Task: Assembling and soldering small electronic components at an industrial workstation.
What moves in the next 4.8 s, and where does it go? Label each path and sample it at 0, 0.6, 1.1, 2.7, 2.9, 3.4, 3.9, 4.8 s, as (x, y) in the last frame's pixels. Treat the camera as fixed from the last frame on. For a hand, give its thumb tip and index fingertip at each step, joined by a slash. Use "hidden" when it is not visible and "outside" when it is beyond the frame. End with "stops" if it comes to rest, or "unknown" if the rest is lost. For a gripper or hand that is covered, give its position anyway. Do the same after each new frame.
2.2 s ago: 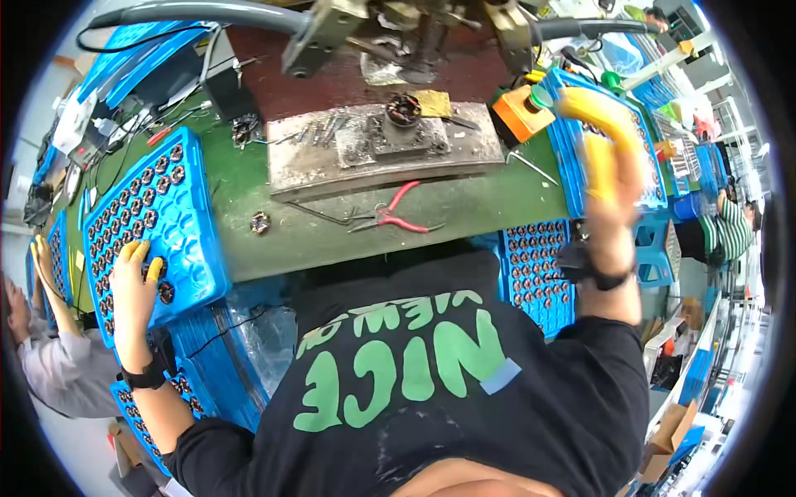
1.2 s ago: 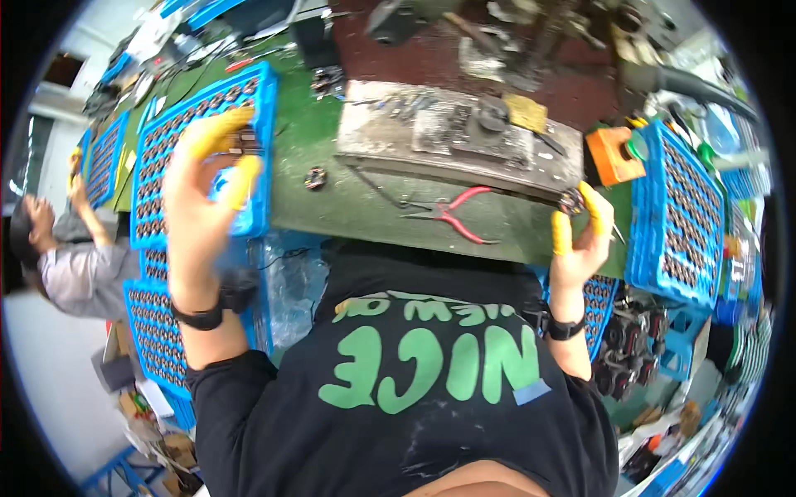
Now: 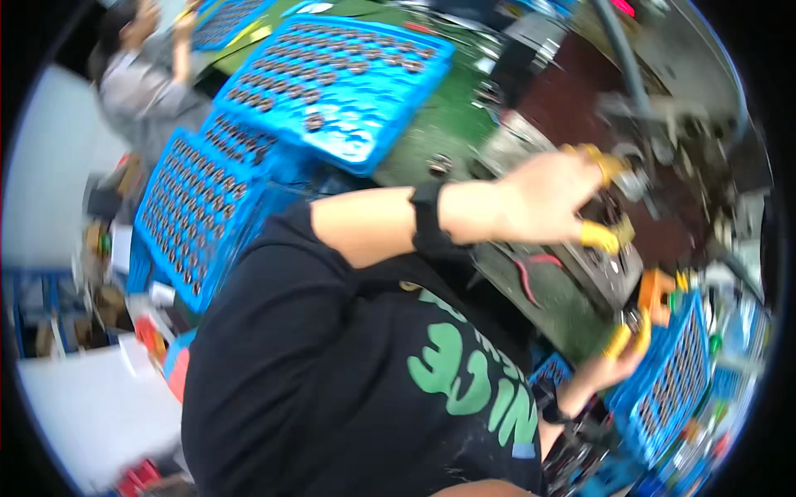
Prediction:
small round copper-wound stator: (632, 321) (655, 305) (625, 325) (673, 427) (675, 412) hidden hidden hidden
small round copper-wound stator: (602, 209) (602, 209) (602, 209) (602, 209) (602, 209) (602, 209) (602, 209) (618, 244)
small round copper-wound stator: hidden hidden (313, 132) hidden hidden (341, 115) (512, 264) (597, 198)
left hand: (602, 249)/(607, 176) (341, 133)/(335, 116) (324, 147)/(312, 126) (348, 93)/(349, 76) (345, 94)/(347, 80) (369, 122)/(360, 97) (504, 287)/(528, 253) (593, 220)/(603, 186)
right hand: (621, 320)/(642, 311) (641, 306)/(665, 302) (611, 322)/(633, 322) (667, 426)/(677, 425) (670, 411)/(679, 406) (677, 403)/(685, 395) (578, 238)/(607, 217) (601, 257)/(631, 234)

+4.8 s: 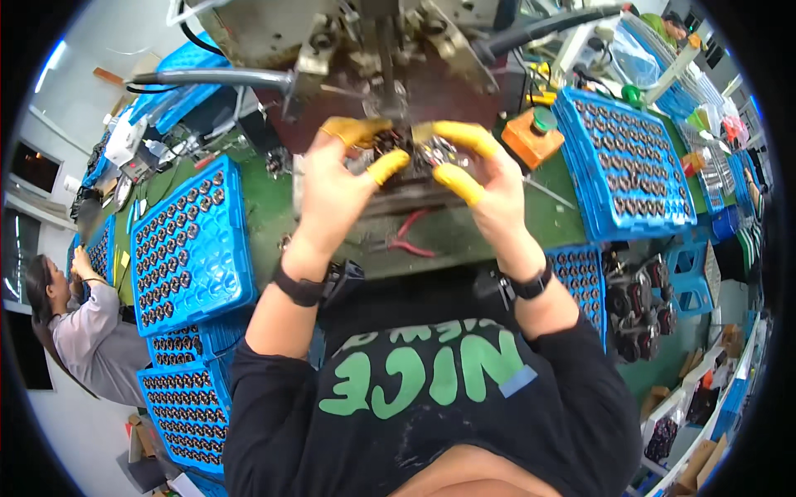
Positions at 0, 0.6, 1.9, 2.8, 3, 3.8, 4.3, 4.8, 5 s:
small round copper-wound stator: (432, 153) (492, 169) (539, 146) (529, 183) (526, 180) (530, 186) (553, 201) (673, 209) (665, 209)
small round copper-wound stator: (388, 143) (400, 149) stops
small round copper-wound stator: hidden hidden hidden hidden hidden (168, 289) (184, 240) (199, 238) (205, 237)
left hand: (403, 159)/(385, 130) (419, 168)/(404, 143) (407, 178)/(369, 123) (195, 292)/(182, 287) (188, 290)/(175, 286) (173, 288)/(162, 283) (185, 250)/(176, 232) (199, 240)/(192, 228) (201, 243)/(194, 230)
right hand: (432, 175)/(438, 133) (489, 189)/(497, 157) (534, 158)/(548, 136) (520, 192)/(538, 172) (519, 193)/(537, 171) (526, 201)/(546, 178) (559, 222)/(561, 190) (671, 211)/(677, 204) (665, 214)/(668, 205)

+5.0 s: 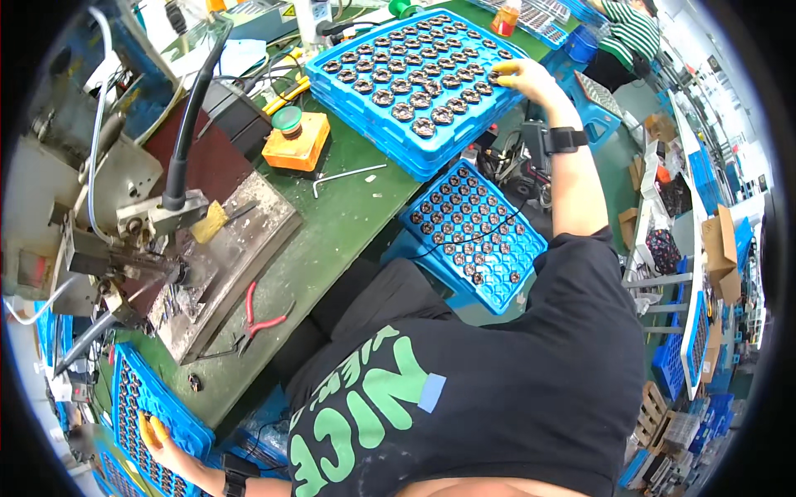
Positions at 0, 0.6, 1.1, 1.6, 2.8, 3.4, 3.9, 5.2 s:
small round copper-wound stator: (185, 263) (185, 263) (190, 243) (282, 202) (304, 143) (312, 186) (304, 195) (306, 205)
small round copper-wound stator: (150, 417) (156, 407) (154, 346) (183, 264) (177, 271) stops
left hand: (153, 422)/(142, 415) (168, 408)/(146, 404) (175, 344)/(148, 334) (207, 268)/(181, 258) (167, 398)/(155, 398) (176, 444)/(163, 447) (173, 437)/(160, 440) (164, 445)/(154, 444)
right hand: (497, 82)/(495, 72) (230, 242)/(216, 219) (192, 269)/(183, 227) (286, 227)/(275, 188) (305, 158)/(298, 127) (307, 207)/(310, 173) (304, 214)/(303, 180) (311, 223)/(301, 190)

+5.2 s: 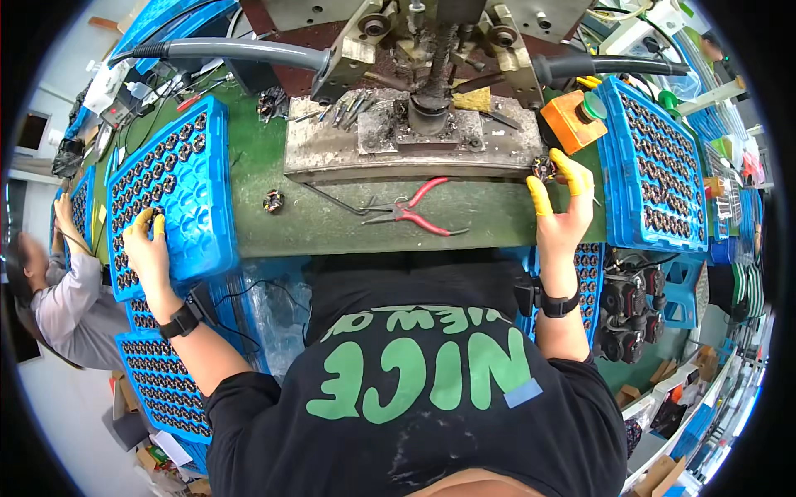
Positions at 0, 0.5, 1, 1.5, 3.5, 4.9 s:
small round copper-wound stator: (544, 168) (545, 170) (540, 170) (684, 209) hidden hidden
small round copper-wound stator: (426, 94) (426, 94) (426, 94) (426, 94) hidden (356, 198)
small round copper-wound stator: (153, 216) (169, 194) (173, 192) (162, 194) (230, 201) (218, 211)
left hand: (160, 220)/(150, 211) (168, 206)/(157, 188) (179, 202)/(164, 187) (167, 199)/(159, 187) (247, 217)/(218, 193) (235, 223)/(203, 197)
right hand: (529, 181)/(555, 155) (529, 183)/(555, 156) (524, 182)/(551, 158) (676, 216)/(691, 202) (542, 97)/(549, 71) (412, 215)/(420, 164)

